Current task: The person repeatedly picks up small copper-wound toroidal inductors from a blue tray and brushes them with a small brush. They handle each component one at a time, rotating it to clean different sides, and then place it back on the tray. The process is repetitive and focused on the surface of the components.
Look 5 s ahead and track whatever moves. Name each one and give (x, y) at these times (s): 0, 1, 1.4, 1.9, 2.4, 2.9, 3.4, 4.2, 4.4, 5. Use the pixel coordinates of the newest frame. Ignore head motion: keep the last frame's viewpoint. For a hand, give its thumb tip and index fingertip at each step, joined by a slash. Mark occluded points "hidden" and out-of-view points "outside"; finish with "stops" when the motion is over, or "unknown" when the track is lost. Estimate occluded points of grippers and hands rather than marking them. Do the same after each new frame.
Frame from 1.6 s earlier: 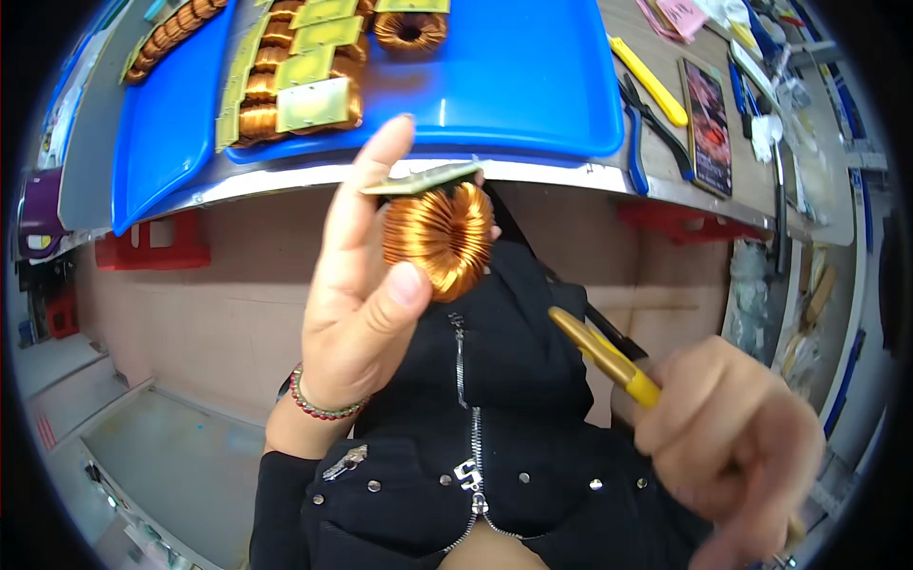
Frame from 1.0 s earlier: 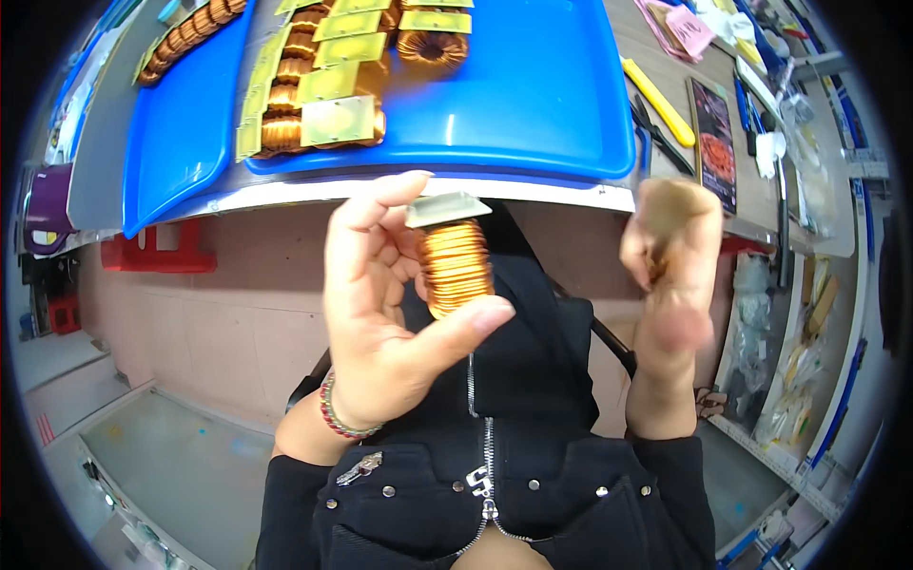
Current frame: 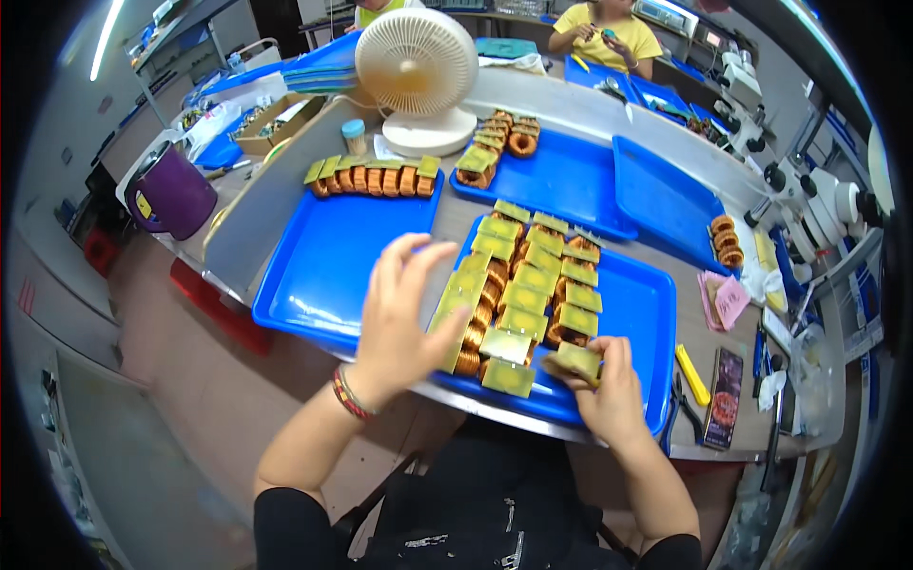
small yellow-handled brush: (582, 378) (688, 387) (667, 503) outside (642, 471) (624, 467) (645, 482) (582, 485) (582, 406) (526, 138)
copper toroidal inductor with yellow base: (427, 177) (391, 196) (369, 262) (363, 283) (505, 499) (535, 511) (540, 511) (576, 500) (575, 431) (522, 154)
left hand: (459, 307)/(444, 247) (405, 207)/(396, 173) (387, 279)/(378, 236) (391, 301)/(371, 256) (523, 554)/(519, 459) (545, 529)/(547, 460) (460, 505)/(567, 481) (563, 529)/(585, 440) (552, 490)/(558, 391) (352, 344)/(326, 285)
right hand: (579, 378)/(597, 347) (692, 398)/(705, 382) (676, 552)/(691, 517) outside (646, 490)/(653, 466) (611, 467)/(621, 475) (652, 483)/(652, 477) (558, 524)/(567, 472) (566, 460)/(570, 405) (515, 162)/(528, 142)

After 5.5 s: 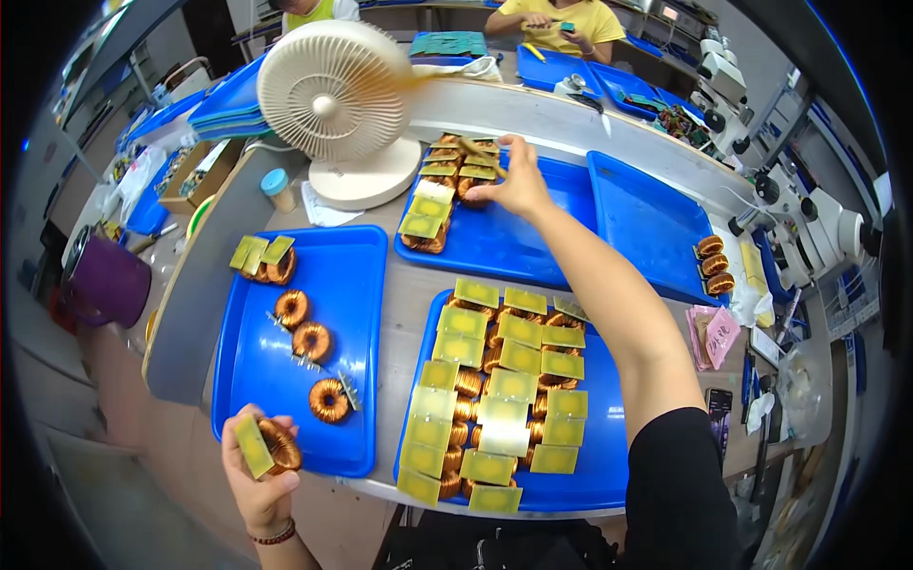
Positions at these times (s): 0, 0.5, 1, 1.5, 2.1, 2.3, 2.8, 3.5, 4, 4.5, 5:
small yellow-handled brush: (488, 161) (536, 319) (576, 556) outside (619, 522) outside (574, 559) outside (597, 557) (629, 540) (620, 551)
copper toroidal inductor with yellow base: (475, 187) (417, 335) hidden hidden hidden hidden hidden hidden hidden hidden hidden
copper toroidal inductor with yellow base: (268, 446) (424, 556) outside outside outside outside outside outside (517, 568) outside outside
left hand: (299, 474)/(252, 412) outside/(394, 500) outside/(503, 548) outside/(515, 535) outside/(480, 520) (524, 569)/(460, 559) (514, 561)/(453, 567) (533, 568)/(461, 550) (544, 568)/(477, 516) (519, 554)/outside (513, 566)/outside
right hand: (471, 195)/(503, 140) (549, 490)/(554, 489) (582, 553)/(585, 562) outside (610, 519)/(618, 520) outside (581, 563)/(587, 568) outside (587, 555)/(597, 555) (625, 542)/(632, 538) (622, 554)/(623, 552)

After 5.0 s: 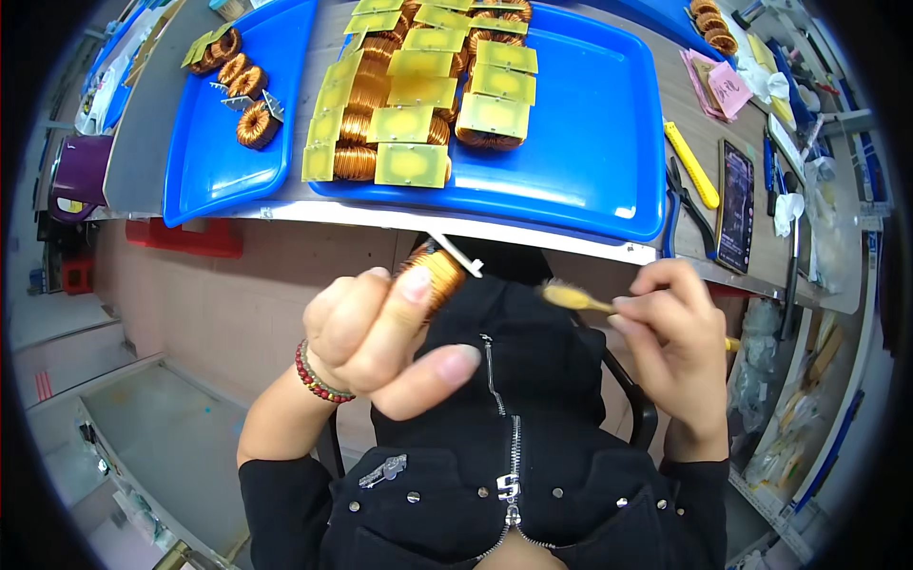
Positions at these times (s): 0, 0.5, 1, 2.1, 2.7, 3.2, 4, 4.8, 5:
small yellow-handled brush: (625, 309) (599, 292) (582, 231) (529, 186) (560, 332) (631, 278) (592, 352) (581, 340) (612, 274)
copper toroidal inductor with yellow base: (434, 274) (491, 263) (492, 236) (514, 124) (485, 157) stops
copper toroidal inductor with yellow base: (258, 124) (258, 124) (258, 124) (253, 126) (423, 295) (493, 337) (500, 323) (480, 303) (476, 309)
left hand: (441, 287)/(474, 345) (490, 287)/(464, 288) (532, 269)/(439, 181) (266, 140)/(256, 101) (430, 350)/(374, 198) (475, 385)/(459, 241) (441, 296)/(513, 255) (514, 322)/(431, 261) (507, 322)/(427, 248)
right hand: (628, 318)/(630, 311) (545, 327)/(548, 217) (523, 278)/(508, 197) (470, 209)/(511, 146) (549, 339)/(579, 320) (624, 273)/(636, 277) (584, 348)/(602, 332) (586, 334)/(592, 331) (605, 298)/(607, 295)

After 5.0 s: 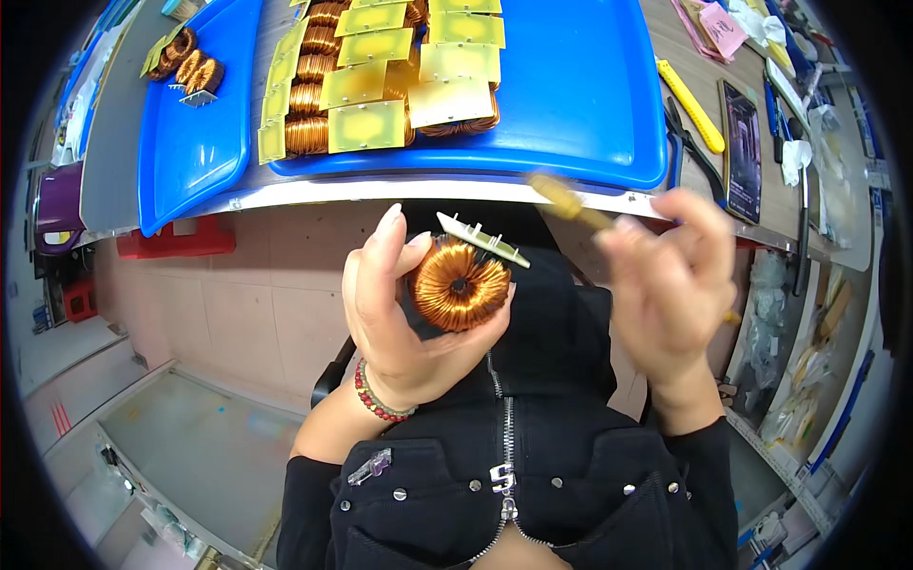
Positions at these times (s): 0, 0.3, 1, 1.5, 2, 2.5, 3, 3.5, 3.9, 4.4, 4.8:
small yellow-handled brush: (616, 231) (628, 238) (565, 296) (611, 263) (632, 266) (641, 217) (635, 232) (611, 215) (616, 141) (568, 221) (515, 216)
copper toroidal inductor with yellow base: (461, 281) (462, 284) (473, 283) (454, 258) (457, 239) (475, 255) (483, 247) (462, 230) (543, 188) (531, 139) (490, 143)
left hand: (500, 292)/(393, 217) (496, 291)/(388, 210) (501, 295)/(396, 197) (497, 284)/(394, 168) (399, 253)/(428, 152) (365, 232)/(476, 166) (436, 215)/(495, 171) (426, 207)/(490, 155) (532, 232)/(508, 123) (450, 121)/(488, 63) (452, 108)/(460, 50)
right hand: (610, 259)/(612, 255) (630, 243)/(643, 236) (578, 296)/(591, 291) (614, 267)/(620, 261) (629, 273)/(637, 262) (638, 222)/(645, 208) (632, 237)/(644, 228) (569, 233)/(551, 182) (556, 221)/(523, 116) (530, 203)/(545, 140) (491, 198)/(485, 169)

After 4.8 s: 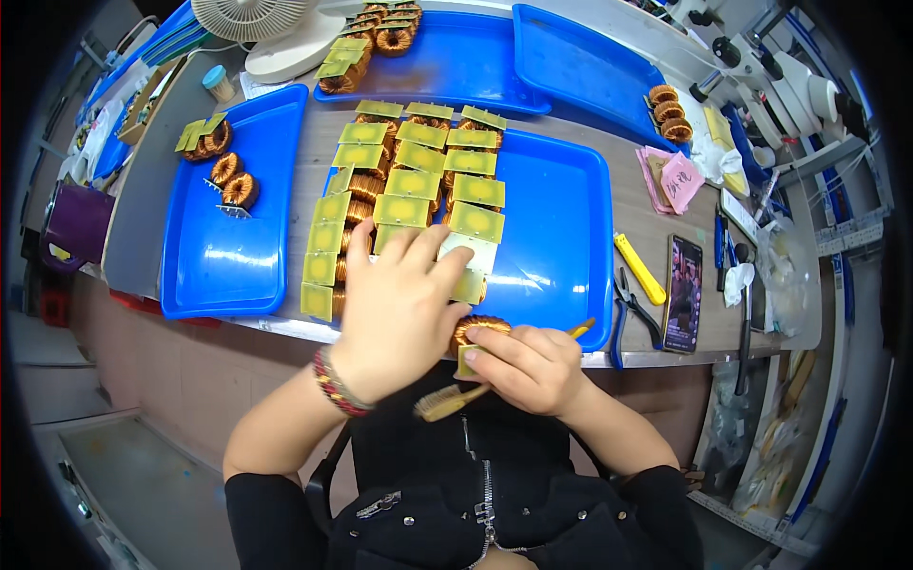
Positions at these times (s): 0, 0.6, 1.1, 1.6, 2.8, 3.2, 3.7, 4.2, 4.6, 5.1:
small yellow-handled brush: (492, 382) (490, 333) (502, 358) (446, 411) (508, 395) (561, 410) (567, 408) (570, 430) (588, 418) (651, 438)
copper toroidal inductor with yellow base: (481, 342) (459, 314) stops
copper toroidal inductor with yellow base: (240, 191) (244, 190) (245, 238) hidden (243, 282) (496, 442) (468, 465) (483, 458) (470, 440) (458, 417)
left hand: (453, 297)/(465, 255) (258, 202)/(240, 177) (223, 235)/(226, 210) (250, 211)/(237, 192) (204, 275)/(223, 231) (481, 478)/(472, 369) (438, 488)/(457, 378) (442, 448)/(483, 375) (490, 439)/(444, 419) (444, 431)/(432, 345)
right hand: (476, 366)/(474, 351) (478, 330)/(446, 307) (487, 355)/(485, 314) (416, 426)/(435, 398) (513, 401)/(510, 390) (564, 410)/(566, 412) (564, 419)/(570, 401) (532, 465)/(549, 398) (558, 433)/(573, 395) (617, 398)/(626, 421)

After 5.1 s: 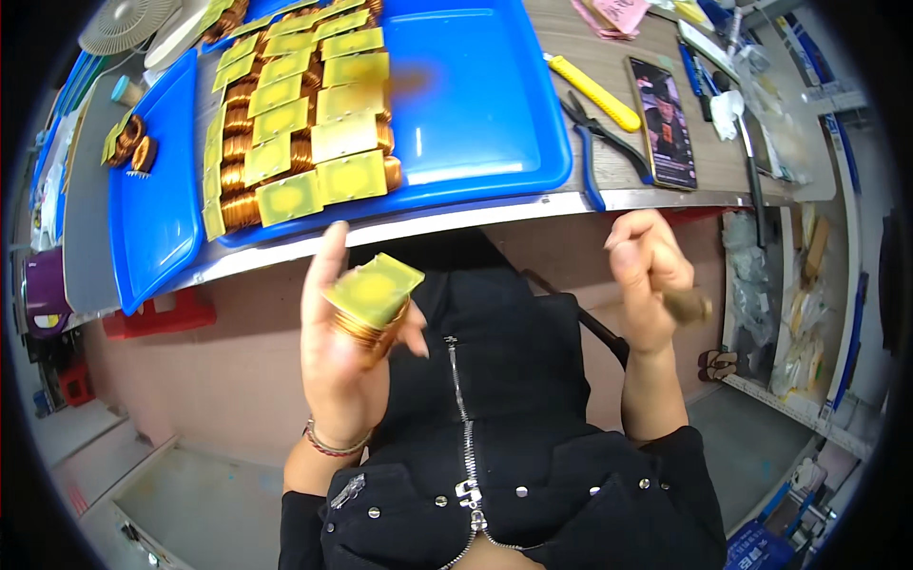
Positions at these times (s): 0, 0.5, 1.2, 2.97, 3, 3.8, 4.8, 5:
small yellow-handled brush: (671, 296) (619, 179) (589, 335) (618, 173) (627, 183) (690, 198) (556, 336) (585, 262)
copper toroidal inductor with yellow base: (371, 304) (388, 323) (384, 374) (389, 367) (387, 364) (421, 337) (479, 301) (469, 310)
blue-handled pliers: (595, 140) (595, 140) (522, 339) (587, 141) stops
left hand: (347, 325)/(336, 227) (310, 294)/(386, 244) (370, 301)/(428, 318) (356, 315)/(402, 322) (353, 314)/(399, 322) (378, 292)/(424, 288) (423, 288)/(460, 242) (414, 294)/(452, 248)
right hand: (607, 246)/(630, 278) (595, 171)/(618, 131) (583, 328)/(550, 291) (596, 169)/(630, 130) (606, 174)/(635, 135) (695, 198)/(697, 164) (562, 285)/(599, 289) (583, 220)/(610, 237)

